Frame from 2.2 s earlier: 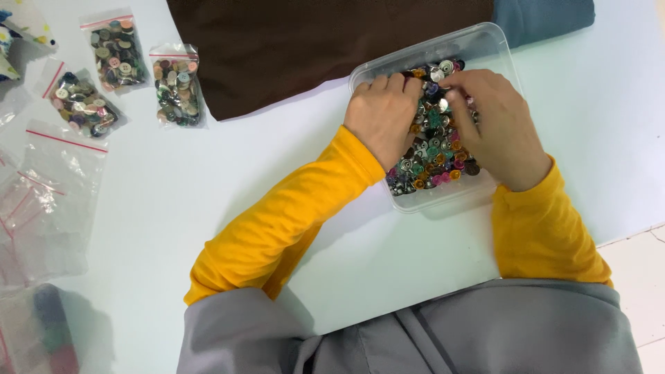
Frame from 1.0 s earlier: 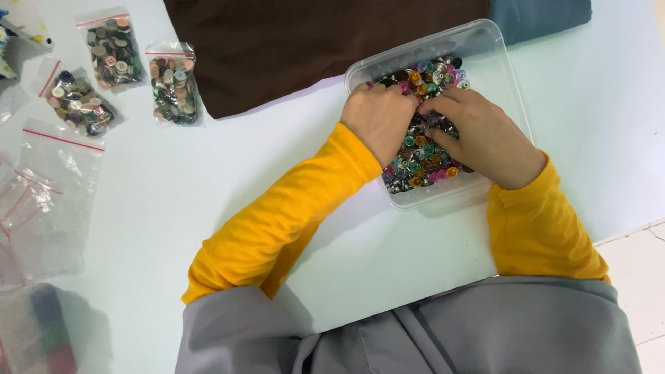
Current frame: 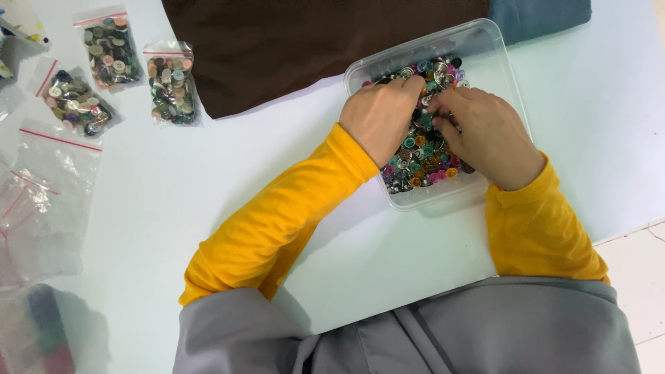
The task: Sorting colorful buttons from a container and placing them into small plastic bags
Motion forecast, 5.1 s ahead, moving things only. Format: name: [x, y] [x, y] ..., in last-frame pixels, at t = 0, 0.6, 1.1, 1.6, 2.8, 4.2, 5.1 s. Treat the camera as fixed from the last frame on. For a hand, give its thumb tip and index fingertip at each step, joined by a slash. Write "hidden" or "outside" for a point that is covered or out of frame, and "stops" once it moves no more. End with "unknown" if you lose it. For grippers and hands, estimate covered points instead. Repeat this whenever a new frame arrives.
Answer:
green shiny button: hidden hidden hidden hidden hidden [420, 83] [282, 167]
green shiny button: hidden hidden hidden hidden hidden [447, 90] [303, 265]
left hand: [393, 104]/[409, 96] [430, 109]/[430, 69] [415, 98]/[411, 99] [408, 105]/[418, 87] [388, 120]/[405, 103] [420, 94]/[432, 79] [285, 174]/[287, 158]
right hand: [442, 120]/[438, 110] [446, 96]/[441, 89] [442, 125]/[429, 100] [449, 94]/[444, 83] [442, 133]/[427, 114] [450, 91]/[445, 82] [302, 275]/[295, 277]

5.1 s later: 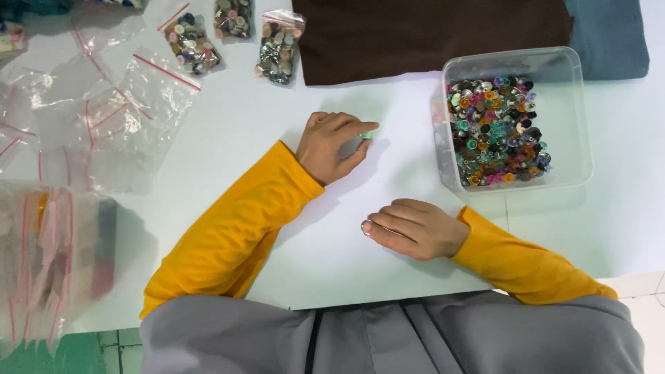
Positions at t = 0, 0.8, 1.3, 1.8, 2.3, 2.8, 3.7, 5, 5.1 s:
green shiny button: [366, 135] [337, 136] [339, 136] [341, 136] [331, 133] [322, 129] stops
green shiny button: [366, 226] [365, 130] [367, 133] [369, 129] [356, 126] [344, 122] stops
green shiny button: hidden hidden hidden hidden hidden hidden [489, 96] [412, 107] [367, 123]
green shiny button: hidden hidden hidden hidden hidden hidden [520, 93] [452, 175] [446, 181]
left hand: [368, 140]/[376, 126] [325, 145]/[326, 136] [327, 145]/[327, 139] [329, 145]/[329, 137] [374, 153]/[381, 136] [474, 96]/[473, 99] [477, 95]/[499, 80] [422, 107]/[416, 99] [378, 126]/[375, 114]
right hand: [373, 228]/[367, 229] [358, 137]/[350, 138] [347, 141]/[350, 136] [351, 141]/[353, 133] [404, 200]/[405, 195] [488, 119]/[486, 109] [516, 98]/[504, 98] [509, 126]/[509, 121] [442, 186]/[449, 189]

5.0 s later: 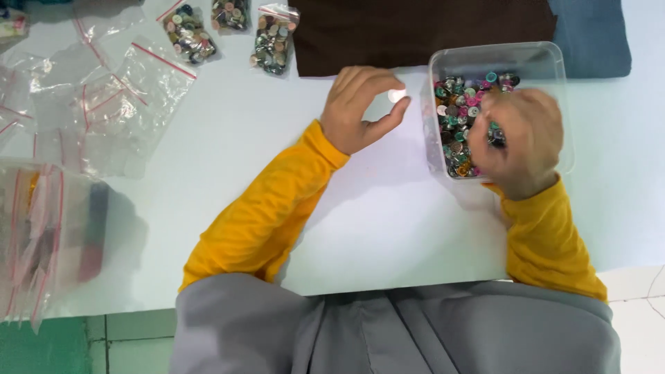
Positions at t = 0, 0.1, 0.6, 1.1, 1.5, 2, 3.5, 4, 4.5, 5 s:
green shiny button: [315, 126] [315, 126] [315, 126] [315, 126] [295, 123] [283, 129] hidden [321, 123] [272, 130] [266, 129]
green shiny button: [396, 96] [354, 110] [266, 126] [271, 127] [273, 129] [272, 128] hidden hidden hidden hidden
green shiny button: [436, 163] [431, 169] [317, 154] [301, 133] [302, 130] [305, 131] [352, 121] [352, 121] [291, 128] [299, 123]
left hand: [405, 96]/[399, 87] [363, 113]/[360, 101] [269, 128]/[267, 117] [272, 134]/[270, 127] [276, 133]/[273, 127] [277, 138]/[271, 121] [327, 116]/[316, 124] [315, 110]/[304, 111] [272, 143]/[261, 120] [263, 139]/[260, 124]
right hand: [488, 114]/[488, 109] [426, 174]/[433, 178] [311, 160]/[307, 150] [299, 133]/[293, 123] [280, 133]/[283, 124] [293, 143]/[295, 120] [352, 124]/[344, 122] [348, 125]/[342, 119] [286, 134]/[288, 122] [286, 129]/[289, 125]

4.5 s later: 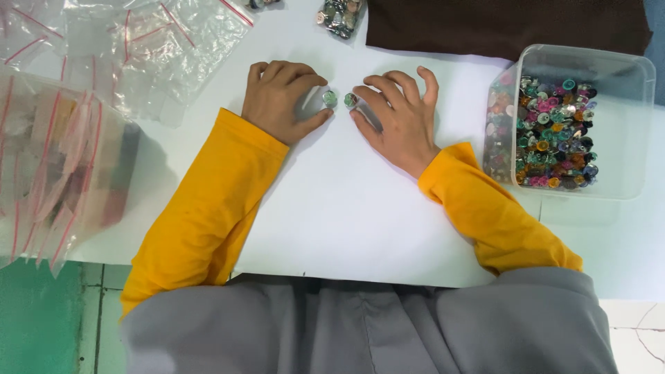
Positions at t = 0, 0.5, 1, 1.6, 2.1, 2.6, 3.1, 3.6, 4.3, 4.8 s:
green shiny button: [329, 99] [323, 96] [356, 95] stops
green shiny button: [350, 100] [358, 96] [382, 99] stops
green shiny button: hidden hidden hidden hidden hidden hidden hidden [573, 92] [575, 91] [366, 131]
green shiny button: hidden hidden hidden hidden hidden [568, 112] [590, 113] [598, 116] hidden hidden
left hand: [330, 113]/[323, 85] [321, 106]/[321, 89] [347, 127]/[349, 98] [536, 146]/[563, 101] [521, 106]/[519, 113] [521, 119]/[530, 107] [552, 111]/[555, 100] [574, 96]/[611, 76] [593, 100]/[598, 91] [367, 137]/[365, 139]
right hand: [352, 105]/[357, 92] [352, 99]/[355, 95] [371, 159]/[372, 150] [542, 146]/[562, 112] [557, 128]/[554, 103] [581, 113]/[571, 111] [593, 115]/[595, 89] [611, 125]/[607, 74] [614, 89]/[630, 68] [400, 198]/[402, 193]

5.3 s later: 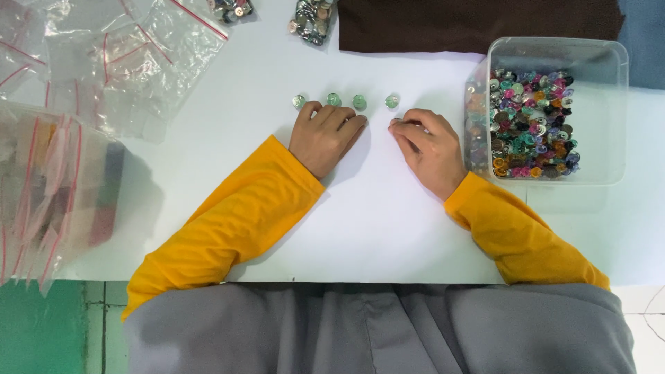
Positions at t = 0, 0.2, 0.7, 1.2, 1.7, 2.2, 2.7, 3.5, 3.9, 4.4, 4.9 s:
green shiny button: hidden hidden hidden hidden hidden hidden hidden [578, 71] [551, 86] [348, 143] hidden
green shiny button: hidden hidden hidden hidden hidden hidden hidden [578, 81] [570, 72] [397, 172] [346, 138]
left hand: [361, 122]/[360, 120] [357, 122]/[358, 119] [361, 128]/[360, 121] [418, 145]/[428, 135] [517, 100]/[517, 84] [512, 95]/[510, 95] [510, 97]/[512, 100] [568, 81]/[572, 73] [549, 89]/[560, 85] [351, 145]/[344, 135] [322, 135]/[310, 137]
right hand: [393, 125]/[395, 127] [396, 127]/[394, 129] [398, 126]/[393, 124] [433, 163]/[439, 153] [550, 107]/[540, 106] [551, 114]/[542, 109] [552, 119]/[550, 116] [585, 76]/[576, 61] [561, 79]/[567, 60] [393, 174]/[388, 176] [348, 142]/[349, 143]

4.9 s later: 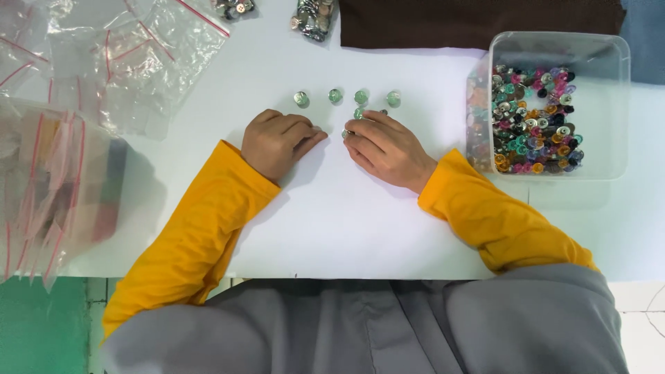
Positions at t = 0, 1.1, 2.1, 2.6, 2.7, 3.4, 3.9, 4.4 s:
green shiny button: [383, 112] hidden [393, 116] hidden hidden hidden [398, 112] [397, 110]
green shiny button: [346, 134] [336, 112] stops
left hand: [322, 132]/[311, 134] [310, 125]/[308, 122] [307, 122]/[304, 117] [347, 154]/[349, 125] [348, 157]/[350, 125] [346, 157]/[345, 122] [326, 134]/[319, 107] [321, 130]/[316, 105]
right hand: [348, 139]/[349, 139] [369, 125]/[369, 114] [388, 117]/[389, 116] [380, 124]/[383, 117] [368, 133]/[367, 119] [374, 132]/[373, 115] [392, 119]/[394, 118] [393, 121]/[393, 117]

